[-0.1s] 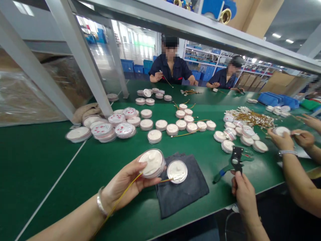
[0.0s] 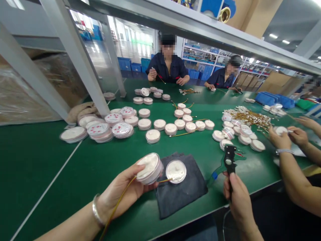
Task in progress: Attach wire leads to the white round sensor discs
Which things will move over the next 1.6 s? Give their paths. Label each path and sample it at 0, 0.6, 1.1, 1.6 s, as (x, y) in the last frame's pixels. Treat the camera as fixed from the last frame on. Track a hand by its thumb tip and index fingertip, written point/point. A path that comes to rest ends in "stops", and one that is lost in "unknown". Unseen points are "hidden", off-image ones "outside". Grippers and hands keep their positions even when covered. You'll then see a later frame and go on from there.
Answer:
white round sensor disc with wire: (176, 171) (176, 171) (168, 164) (211, 156)
white round sensor disc with wire: (149, 168) (179, 195) (173, 217) (186, 174)
green and black wire stripper: (229, 163) (212, 169) (177, 153) (226, 149)
left hand: (151, 169)/(157, 160) (180, 192)/(180, 182) (172, 219)/(178, 203) (186, 170)/(187, 158)
right hand: (232, 174)/(224, 176) (215, 177)/(205, 176) (184, 156)/(177, 160) (230, 157)/(225, 155)

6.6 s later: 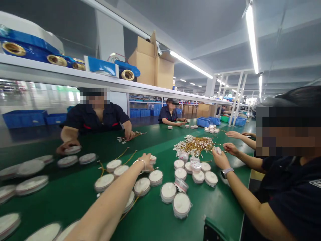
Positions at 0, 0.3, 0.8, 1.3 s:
white round sensor disc with wire: (151, 160) (169, 156) stops
green and black wire stripper: (216, 232) (218, 232) outside outside
left hand: (154, 160)/(152, 155) (162, 157)/(159, 147) outside unknown
right hand: (226, 145)/(213, 143) (225, 147)/(215, 145) outside outside

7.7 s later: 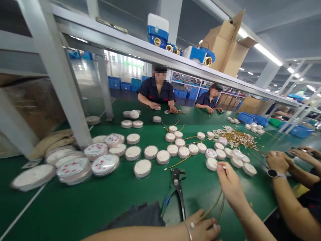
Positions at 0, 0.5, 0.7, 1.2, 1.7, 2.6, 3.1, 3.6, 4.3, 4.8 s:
dark grey cloth: (138, 219) outside outside outside stops
white round sensor disc: (142, 168) (142, 168) (142, 168) (143, 171) (139, 169) (146, 204) (138, 211) (141, 217) (141, 214) (141, 214)
yellow wire lead: (220, 201) (202, 197) (196, 196) (182, 194) (193, 186) (182, 173) (186, 185) (154, 216) (155, 216) (158, 213)
yellow wire lead: (213, 206) hidden hidden hidden (197, 188) (191, 195) stops
left hand: outside outside/(155, 230) unknown
right hand: (216, 168)/(214, 168) (187, 199)/(183, 195) (184, 205)/(177, 200) (184, 198)/(179, 194) (164, 167)/(166, 166) (182, 175)/(181, 174) (188, 186)/(188, 181) (153, 216)/(151, 215) (154, 218)/(153, 219) (151, 222)/(160, 212)

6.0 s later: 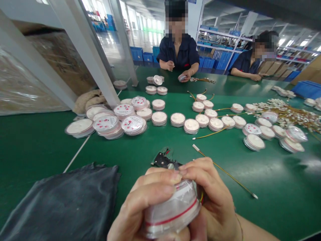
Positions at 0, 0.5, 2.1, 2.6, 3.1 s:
white round sensor disc: (172, 208) (172, 209) (177, 172) (254, 158) (249, 136)
right hand: (180, 214)/(179, 180) (180, 211)/(179, 181) (179, 211)/(192, 150) (254, 169)/(271, 155) (251, 142)/(264, 132)

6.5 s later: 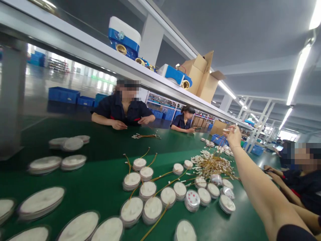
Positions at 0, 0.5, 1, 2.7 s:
bunch of yellow wire leads: hidden (230, 121) (249, 182) outside

